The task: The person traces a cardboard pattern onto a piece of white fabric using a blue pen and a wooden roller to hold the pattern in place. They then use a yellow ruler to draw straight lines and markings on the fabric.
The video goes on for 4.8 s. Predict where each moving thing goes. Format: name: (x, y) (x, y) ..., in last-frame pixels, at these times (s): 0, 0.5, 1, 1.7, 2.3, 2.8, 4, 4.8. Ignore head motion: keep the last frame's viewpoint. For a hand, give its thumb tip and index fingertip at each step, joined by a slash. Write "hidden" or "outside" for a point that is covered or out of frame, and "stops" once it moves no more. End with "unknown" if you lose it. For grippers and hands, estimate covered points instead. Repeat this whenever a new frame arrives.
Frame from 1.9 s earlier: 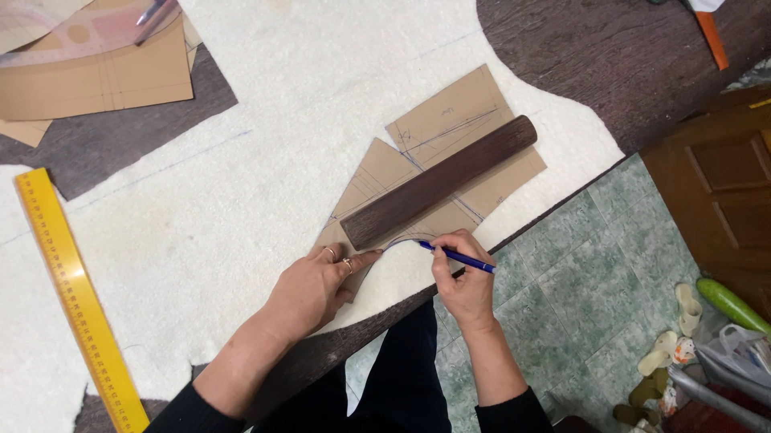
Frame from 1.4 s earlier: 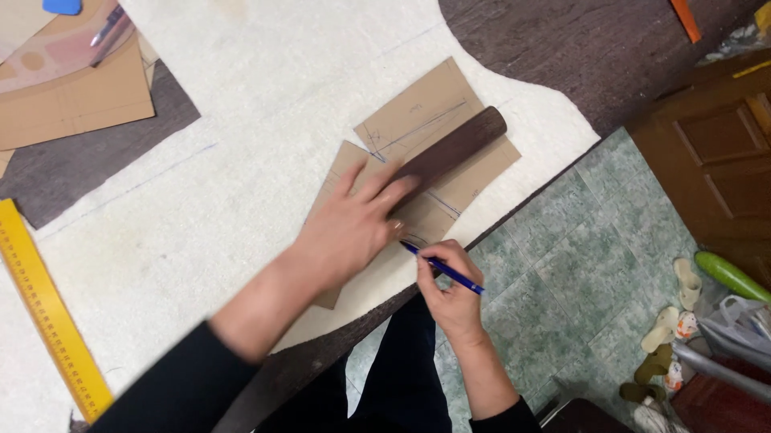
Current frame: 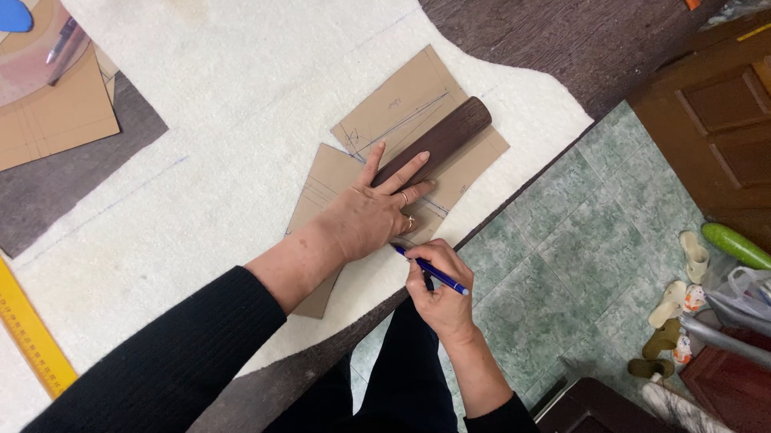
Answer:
blue pen: (431, 269) (433, 271) (430, 273) (446, 285) (449, 284) (455, 285) (461, 275) (518, 248)
left hand: (395, 232)/(406, 230) (393, 232)/(411, 231) (392, 235)/(413, 232) (390, 237)/(413, 240) (388, 239)/(414, 243) (389, 238)/(414, 243) (386, 238)/(410, 245) (399, 241)/(422, 244)
right hand: (414, 257)/(407, 254) (417, 258)/(410, 254) (415, 263)/(408, 258) (430, 271)/(421, 268) (434, 270)/(424, 267) (440, 272)/(432, 270) (443, 267)/(437, 265) (501, 241)/(494, 238)

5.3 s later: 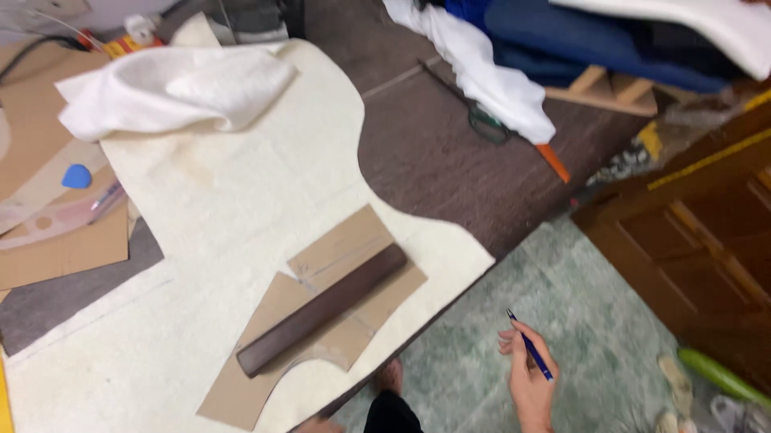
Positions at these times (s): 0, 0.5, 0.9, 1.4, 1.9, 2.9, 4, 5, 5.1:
blue pen: (530, 346) (490, 262) (431, 247) (413, 240) (437, 184) (456, 178) (448, 210) (412, 280) (411, 275)
right hand: (519, 335)/(511, 325) (477, 257)/(467, 248) (416, 245)/(405, 238) (396, 236)/(389, 229) (424, 181)/(415, 177) (443, 178)/(432, 178) (436, 207)/(424, 211) (397, 278)/(387, 275) (396, 273)/(386, 270)

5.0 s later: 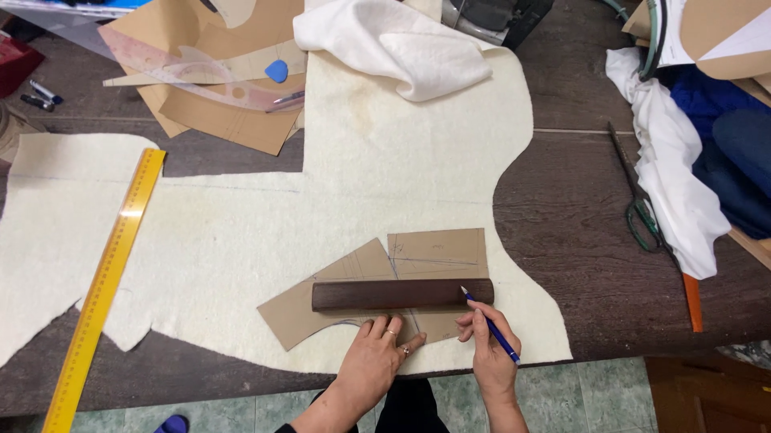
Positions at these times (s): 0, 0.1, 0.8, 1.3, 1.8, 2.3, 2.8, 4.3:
blue pen: (490, 325) (493, 320) (518, 312) (514, 308) (455, 301) (431, 295) (425, 295) (423, 286)
left hand: (401, 356)/(425, 334) (402, 356)/(425, 336) (396, 356)/(422, 341) (400, 364)/(425, 342) (400, 362)/(424, 344) (397, 367)/(415, 340) (398, 352)/(411, 326) (418, 331)/(394, 313)
right hand: (479, 314)/(469, 304) (481, 309)/(471, 299) (502, 298)/(490, 290) (498, 298)/(486, 289) (429, 315)/(431, 288) (416, 311)/(415, 282) stops

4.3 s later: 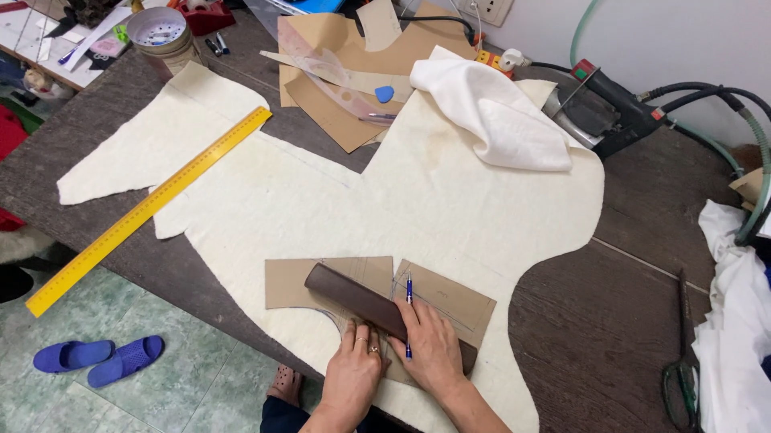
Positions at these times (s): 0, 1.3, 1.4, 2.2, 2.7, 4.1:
blue pen: (408, 313) (643, 371) (642, 370) (638, 361) (632, 362) (484, 359)
dark wooden weight bar: (385, 315) (614, 337) (611, 334) (611, 336) (618, 356) (618, 356)
left hand: (385, 357)/(372, 326) (388, 361)/(372, 327) (386, 361)/(373, 327) (350, 320)/(350, 308) (295, 294)/(296, 271) (253, 280)/(266, 254)
right hand: (391, 336)/(398, 301) (602, 362)/(639, 355) (599, 359)/(637, 353) (595, 351)/(634, 347) (616, 355)/(622, 341) (467, 364)/(452, 353)

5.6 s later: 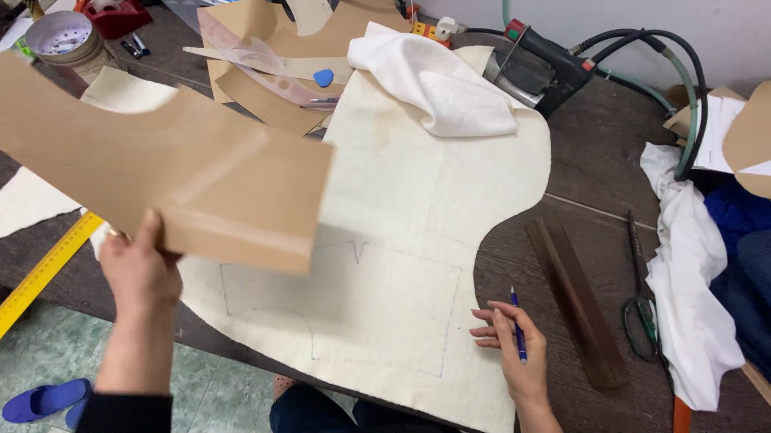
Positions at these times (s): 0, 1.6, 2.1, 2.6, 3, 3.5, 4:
blue pen: (518, 326) (478, 304) (426, 270) (344, 306) (344, 253) (403, 261) (403, 260)
taped cardboard pattern piece: (169, 180) (208, 138) stops
yellow ruler: (48, 269) (99, 236) (138, 247) (209, 267) (188, 98) (195, 186) (211, 196)
left hand: (153, 208)/(138, 198) (32, 333)/(19, 301) unknown
right hand: (498, 314)/(488, 306) (454, 300)/(451, 289) (389, 286)/(389, 259) (300, 329)/(313, 291) (327, 255)/(328, 232) (398, 249)/(406, 241) (390, 246)/(395, 243)

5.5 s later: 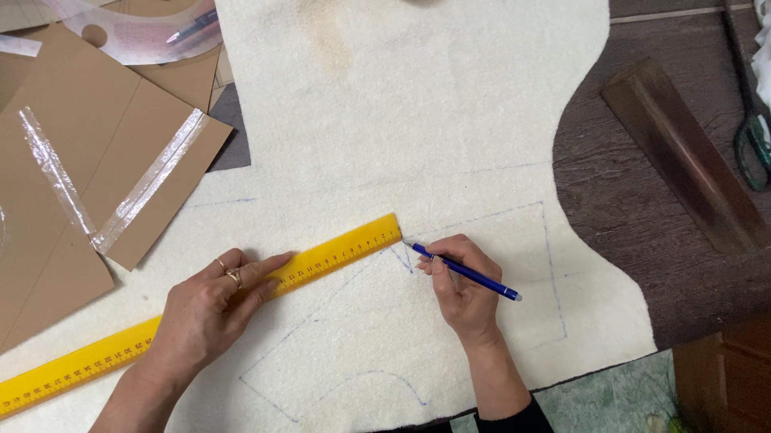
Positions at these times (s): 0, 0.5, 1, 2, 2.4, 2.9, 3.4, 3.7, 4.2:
blue pen: (464, 271) (492, 276) (455, 332) (482, 303) (457, 289) (445, 279) (442, 278) (443, 278) (437, 273)
yellow ruler: (169, 331) (157, 187) (367, 255) (372, 248) stops
left hand: (264, 287)/(285, 254) (49, 59)/(60, 51) (367, 250)/(349, 245) (369, 244)/(351, 246) (369, 243)/(350, 244) (371, 241)/(351, 239) stops
right hand: (434, 257)/(429, 250) (467, 265)/(453, 242) (425, 326)/(437, 299) (460, 286)/(452, 276) (440, 279)/(430, 266) (424, 268)/(415, 256) (421, 262)/(412, 255) (422, 260)/(413, 255) (417, 256)/(408, 251)

